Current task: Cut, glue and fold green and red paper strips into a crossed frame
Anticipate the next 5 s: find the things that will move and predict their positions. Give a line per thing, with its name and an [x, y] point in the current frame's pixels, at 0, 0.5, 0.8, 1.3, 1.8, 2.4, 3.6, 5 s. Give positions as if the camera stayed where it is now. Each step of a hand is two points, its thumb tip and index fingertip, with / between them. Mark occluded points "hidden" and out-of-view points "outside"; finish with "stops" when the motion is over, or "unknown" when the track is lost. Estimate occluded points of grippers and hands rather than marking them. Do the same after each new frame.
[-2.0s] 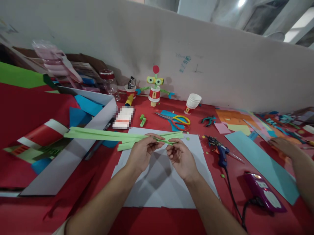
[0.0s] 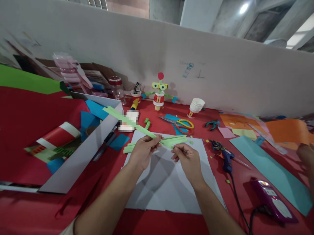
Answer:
long light green paper strips: [139, 128] [135, 129] [134, 129] [144, 132] [146, 133] [151, 134] [155, 134] [156, 136]
left hand: [163, 136]/[161, 138] [160, 136]/[158, 137] [160, 136]/[158, 138] [165, 139]/[162, 142] [168, 143]/[166, 143] [165, 140]/[163, 141] [166, 144]/[164, 141] [170, 146]/[167, 145]
right hand: [174, 147]/[173, 150] [171, 149]/[170, 150] [172, 150]/[170, 151] [170, 152]/[168, 156] [174, 152]/[170, 157] [170, 152]/[167, 153] [171, 149]/[167, 154] [173, 150]/[170, 153]

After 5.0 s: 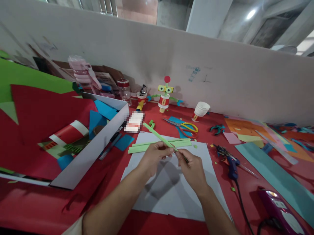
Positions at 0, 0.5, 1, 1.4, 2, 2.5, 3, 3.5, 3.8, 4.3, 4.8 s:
long light green paper strips: [161, 138] [157, 142] [152, 143] [147, 147] [155, 149] [151, 147] [151, 152] [147, 155] [143, 155] [144, 164] [146, 161]
left hand: [175, 148]/[172, 147] [152, 130]/[147, 131] [172, 152]/[174, 158] [155, 145]/[158, 151] [154, 148]/[157, 152] [151, 144]/[153, 147] [161, 152]/[163, 152] [162, 152]/[166, 156] [164, 155]/[168, 160] [164, 161]/[168, 163] [168, 162]/[171, 161]
right hand: [178, 152]/[175, 156] [174, 156]/[175, 164] [178, 156]/[174, 161] [181, 154]/[175, 156] [186, 150]/[186, 140] [183, 151]/[182, 151] [183, 150]/[182, 153] [182, 150]/[181, 154] [174, 156]/[169, 156] [176, 158]/[172, 161] [178, 158]/[173, 158]

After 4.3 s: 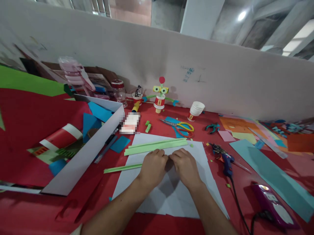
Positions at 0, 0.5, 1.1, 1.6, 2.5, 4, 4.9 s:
blue hot glue gun: [226, 158] [226, 158] [226, 158] [226, 158] [226, 160] [194, 170] [200, 166]
left hand: [161, 162]/[165, 163] [164, 162]/[167, 161] [158, 156]/[161, 159] [163, 160]/[166, 162] [167, 160]/[166, 163] stops
right hand: [172, 157]/[169, 161] [174, 158]/[170, 158] [185, 148]/[184, 151] [175, 158]/[172, 159] [221, 165]/[226, 163] [188, 172]/[187, 174] [194, 168]/[197, 170]

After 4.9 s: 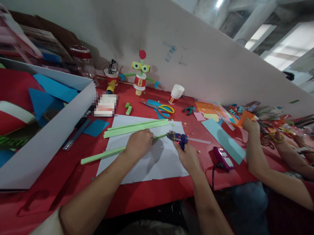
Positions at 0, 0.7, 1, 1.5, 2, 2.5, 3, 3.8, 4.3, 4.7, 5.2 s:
long light green paper strips: [126, 148] [122, 142] [124, 136] [123, 142] [125, 140] [125, 136] [114, 129] [149, 108] [158, 123] [154, 129] [145, 137]
blue hot glue gun: [181, 139] [197, 134] [197, 134] [197, 134] [197, 134] [197, 134] [197, 134] [197, 134] [197, 134] [197, 134] [194, 132]
left hand: [150, 138]/[150, 142] [146, 129]/[147, 134] [145, 125]/[144, 130] [148, 130]/[148, 135] [148, 130]/[148, 134] [146, 129]/[146, 134] [142, 130]/[145, 133] [148, 122]/[147, 120] [151, 137]/[147, 142] [146, 138]/[148, 133] [141, 138]/[145, 137]
right hand: [176, 142]/[177, 144] [168, 128]/[168, 127] [151, 126]/[154, 125] [152, 127]/[152, 127] [155, 125]/[155, 128] [161, 122]/[161, 124] [154, 129]/[155, 120] [154, 128]/[153, 130] [158, 124]/[156, 129] [159, 123]/[161, 130] [192, 132]/[194, 132]

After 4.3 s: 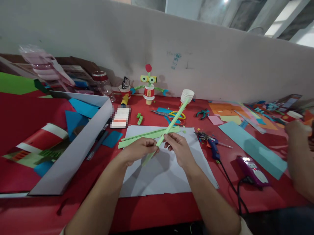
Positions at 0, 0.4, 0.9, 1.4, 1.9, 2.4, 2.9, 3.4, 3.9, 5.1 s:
long light green paper strips: [166, 133] [163, 139] [155, 147] stops
blue hot glue gun: [212, 143] [212, 143] [208, 140] [209, 142] [193, 150] [182, 149] [186, 144] [188, 142] [196, 137] [203, 136]
left hand: [159, 148]/[155, 153] [155, 149]/[157, 143] [151, 148]/[155, 147] [151, 147]/[155, 147] [151, 145]/[154, 150] stops
right hand: [165, 134]/[165, 139] [167, 133]/[170, 139] [206, 139]/[208, 139] [207, 148]/[211, 147] [187, 154]/[184, 153] [178, 152]/[178, 159] [182, 148]/[183, 148] [184, 146]/[185, 147] [192, 141]/[193, 146] [199, 140]/[199, 144]

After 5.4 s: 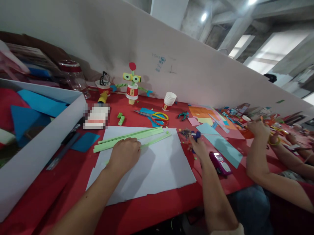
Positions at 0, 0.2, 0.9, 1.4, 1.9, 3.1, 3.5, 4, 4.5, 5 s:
long light green paper strips: [140, 148] [140, 146] [144, 136] [139, 136] [143, 134] [144, 137] [143, 145] [144, 144] [147, 144] [164, 132]
left hand: [137, 148]/[136, 152] [137, 146]/[137, 151] [139, 139]/[141, 144] [135, 139]/[138, 142] [134, 134]/[136, 138] [141, 133]/[141, 132] [147, 140]/[144, 145] [144, 142]/[140, 148] [144, 147]/[143, 149] [134, 135]/[137, 134]
right hand: [189, 136]/[188, 142] [194, 137]/[198, 139] [144, 138]/[144, 139] [168, 126]/[169, 129] [160, 133]/[163, 130] [144, 141]/[142, 149] [144, 140]/[147, 148] [175, 126]/[171, 131] [156, 133]/[158, 141] [170, 128]/[172, 137]

